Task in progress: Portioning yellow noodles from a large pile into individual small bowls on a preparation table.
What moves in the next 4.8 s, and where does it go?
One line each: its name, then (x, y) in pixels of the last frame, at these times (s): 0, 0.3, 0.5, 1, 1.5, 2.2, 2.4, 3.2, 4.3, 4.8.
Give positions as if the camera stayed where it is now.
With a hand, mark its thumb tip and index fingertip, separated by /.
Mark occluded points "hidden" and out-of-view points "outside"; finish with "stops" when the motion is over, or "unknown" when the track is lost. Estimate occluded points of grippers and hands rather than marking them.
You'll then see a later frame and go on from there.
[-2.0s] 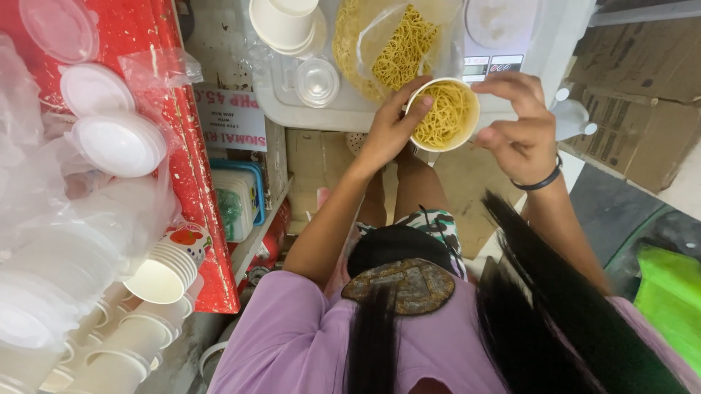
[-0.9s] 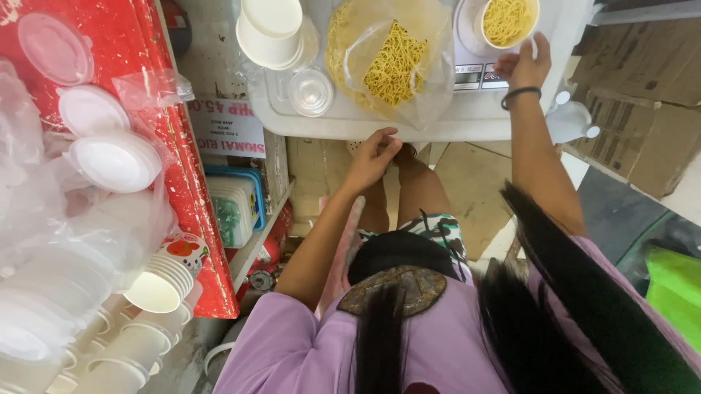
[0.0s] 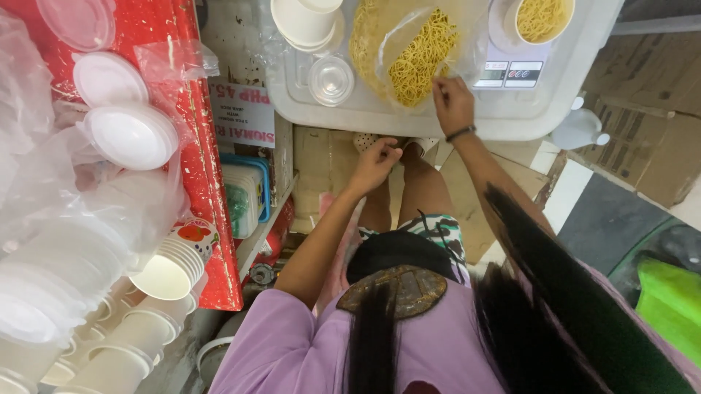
small clump of yellow noodles: hidden hidden (427, 69) (518, 77) (550, 11) hidden hidden hidden hidden hidden
left hand: (399, 149)/(395, 142) (400, 149)/(398, 142) (406, 131)/(402, 107) (436, 75)/(437, 73) (427, 76)/(434, 75) (458, 128)/(458, 109) (450, 118)/(452, 95) (430, 75)/(426, 49) unknown
right hand: (435, 84)/(436, 83) (418, 58)/(419, 54) (423, 68)/(426, 66) (528, 74)/(527, 69) (563, 20)/(569, 2) (456, 99)/(444, 102) (463, 100)/(453, 98) (559, 21)/(560, 7) (446, 137)/(440, 135) (459, 147)/(452, 144)

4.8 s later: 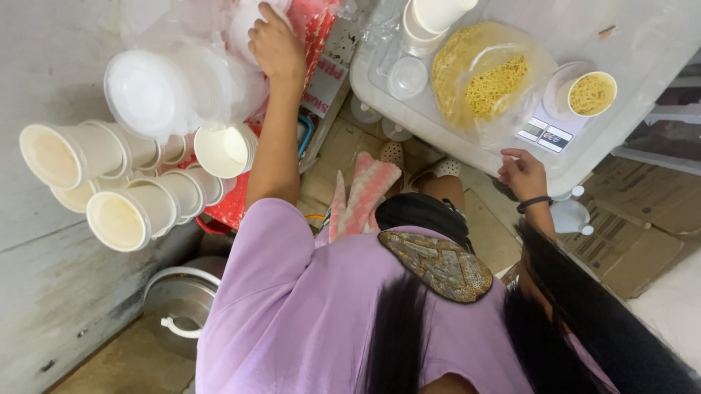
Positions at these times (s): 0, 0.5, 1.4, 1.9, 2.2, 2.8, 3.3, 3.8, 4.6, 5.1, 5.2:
white paper cup: (589, 94) (589, 94) (587, 91) (639, 126) (550, 138) (305, 228) (245, 271) (243, 293) (248, 335) (254, 338) (254, 339)
translucent round plastic lid: (252, 30) (480, 71) (552, 232) (627, 130) (550, 133) (314, 214) (260, 256) (258, 279) (260, 327) (265, 333) (263, 332)
left hand: (278, 34)/(262, 10) (439, 88)/(436, 60) (566, 87)/(554, 87) (595, 133)/(580, 137) (517, 149)/(507, 158) (286, 203)/(275, 184) (233, 257)/(223, 229) (241, 263)/(240, 253) (242, 330)/(254, 302) (245, 338)/(267, 309) (245, 337)/(265, 303)
right hand: (507, 156)/(501, 154) (515, 105)/(497, 98) (580, 234)/(569, 226) (672, 131)/(662, 125) (582, 108)/(587, 117) (320, 224)/(305, 167) (273, 254)/(246, 206) (246, 263)/(235, 233) (278, 315)/(261, 270) (283, 315)/(267, 273) (284, 325)/(262, 274)

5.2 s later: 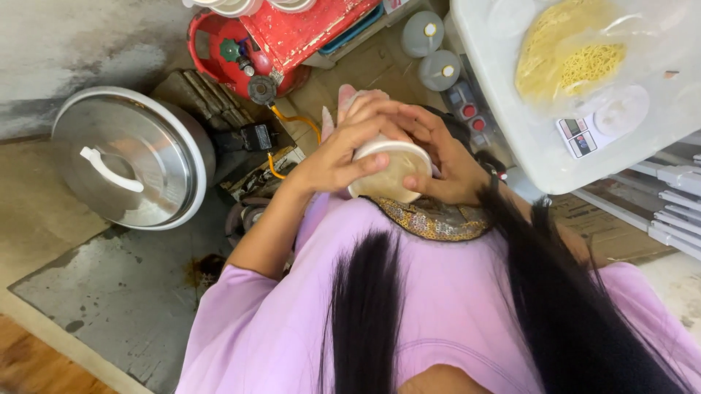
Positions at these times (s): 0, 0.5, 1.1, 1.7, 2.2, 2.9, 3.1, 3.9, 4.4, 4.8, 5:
white paper cup: (390, 171) (390, 167) (401, 168) (378, 135) outside outside hidden hidden hidden hidden hidden
translucent round plastic lid: (390, 172) (390, 167) (401, 168) (378, 134) outside outside hidden hidden hidden hidden hidden
left hand: (389, 162)/(412, 136) (377, 135)/(414, 134) (397, 132)/(406, 97) (345, 117)/(339, 89) outside (302, 112)/(292, 108) (341, 104)/(332, 91) (479, 112)/(469, 107) (475, 105)/(466, 104) (490, 91)/(474, 90) (492, 93)/(476, 90)
right hand: (407, 176)/(407, 104) (414, 149)/(410, 102) (413, 133)/(406, 101) (401, 96)/(396, 73) (451, 79)/(446, 61) outside (645, 13)/(621, 6) (550, 82)/(567, 49) (615, 52)/(621, 36) (546, 67)/(565, 67) (561, 64)/(574, 65)

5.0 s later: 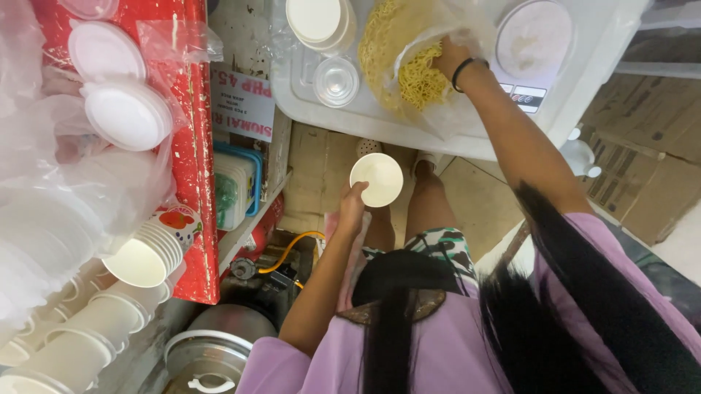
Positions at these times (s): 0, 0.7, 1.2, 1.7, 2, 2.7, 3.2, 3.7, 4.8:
white paper cup: (377, 180) (380, 175) (379, 177) (377, 173) (376, 169) (375, 169) (390, 157) (426, 115) (410, 147)
large clump of yellow noodles: hidden (437, 54) (428, 63) (442, 53) (440, 75) (446, 60) (496, 104) (472, 159) (412, 144)
left hand: (366, 184)/(362, 175) (368, 179)/(365, 168) (366, 180)/(361, 170) (365, 175)/(364, 162) (364, 172)/(362, 160) (363, 171)/(361, 159) (362, 145)/(373, 141) (392, 101)/(406, 92) (397, 139)/(399, 118)
right hand: (428, 64)/(446, 45) (440, 77)/(436, 56) (429, 43)/(436, 39) (460, 49)/(476, 55) (459, 88)/(455, 76) (454, 66)/(462, 63) (520, 86)/(559, 90) (499, 161)/(539, 150) (438, 80)/(436, 43)

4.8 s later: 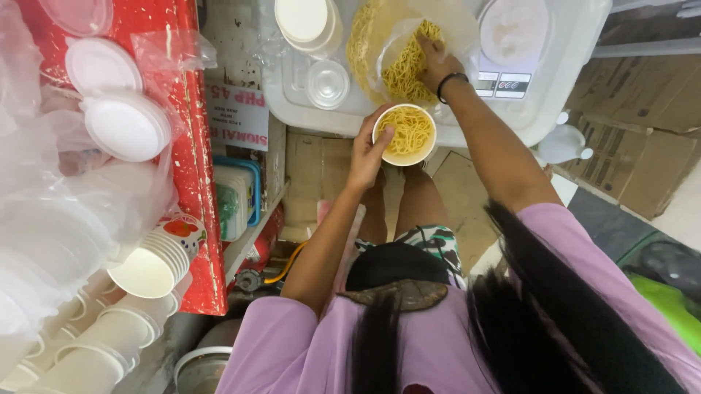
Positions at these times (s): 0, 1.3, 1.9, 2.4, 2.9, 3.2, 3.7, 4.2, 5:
white paper cup: (404, 135) (419, 117) (427, 126) (403, 128) (377, 132) (376, 134) (396, 126) (412, 114) (418, 154)
large clump of yellow noodles: (406, 131) (420, 119) (428, 120) (403, 118) (378, 132) (376, 134) (397, 127) (412, 115) (418, 152)
few strands of yellow noodles: hidden hidden hidden hidden hidden (429, 49) (491, 80) hidden hidden
left hand: (391, 127)/(391, 107) (403, 99)/(402, 83) (407, 107)/(407, 98) (395, 134)/(386, 99) (374, 124)/(372, 109) (372, 126)/(372, 113) (391, 110)/(391, 102) (397, 90)/(401, 85) (413, 159)/(412, 158)
right hand: (426, 71)/(421, 36) (454, 115)/(451, 76) (420, 147)/(409, 124) (411, 143)/(405, 147) (417, 60)/(425, 37) (425, 47)/(426, 44) (509, 81)/(508, 87) (447, 119)/(434, 104) (436, 140)/(432, 126)

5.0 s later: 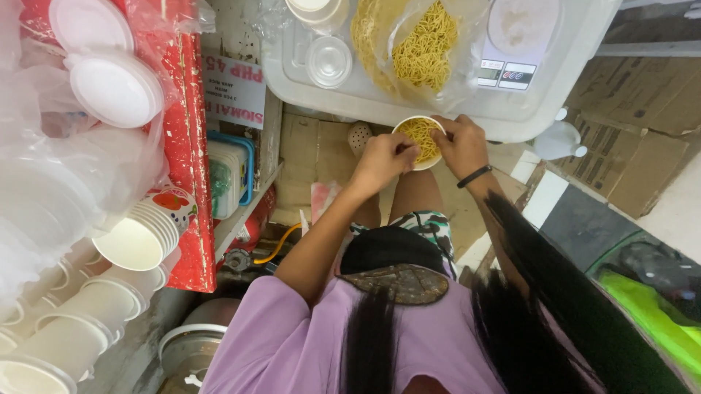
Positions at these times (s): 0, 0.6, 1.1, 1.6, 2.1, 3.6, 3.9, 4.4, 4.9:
white paper cup: (419, 142) (534, 30) stops
large clump of yellow noodles: (421, 140) (533, 30) (537, 25) stops
small clump of yellow noodles: hidden hidden hidden (433, 53) (495, 73) hidden hidden hidden hidden
single yellow noodle strand: hidden hidden hidden hidden hidden (475, 124) (596, 85) hidden hidden
left hand: (412, 148)/(412, 148) (383, 141)/(388, 137) (389, 145)/(392, 142) (397, 133)/(398, 128) (433, 76)/(444, 67) (420, 90)/(420, 81) (464, 109)/(473, 92) (427, 120)/(432, 110) (411, 127)/(415, 117)
right hand: (435, 130)/(432, 117) (540, 42)/(533, 42) (421, 64)/(419, 56) (424, 60)/(424, 63) (523, 51)/(517, 56) (510, 95)/(502, 121) (651, 52)/(623, 82) outside (441, 69)/(433, 54)

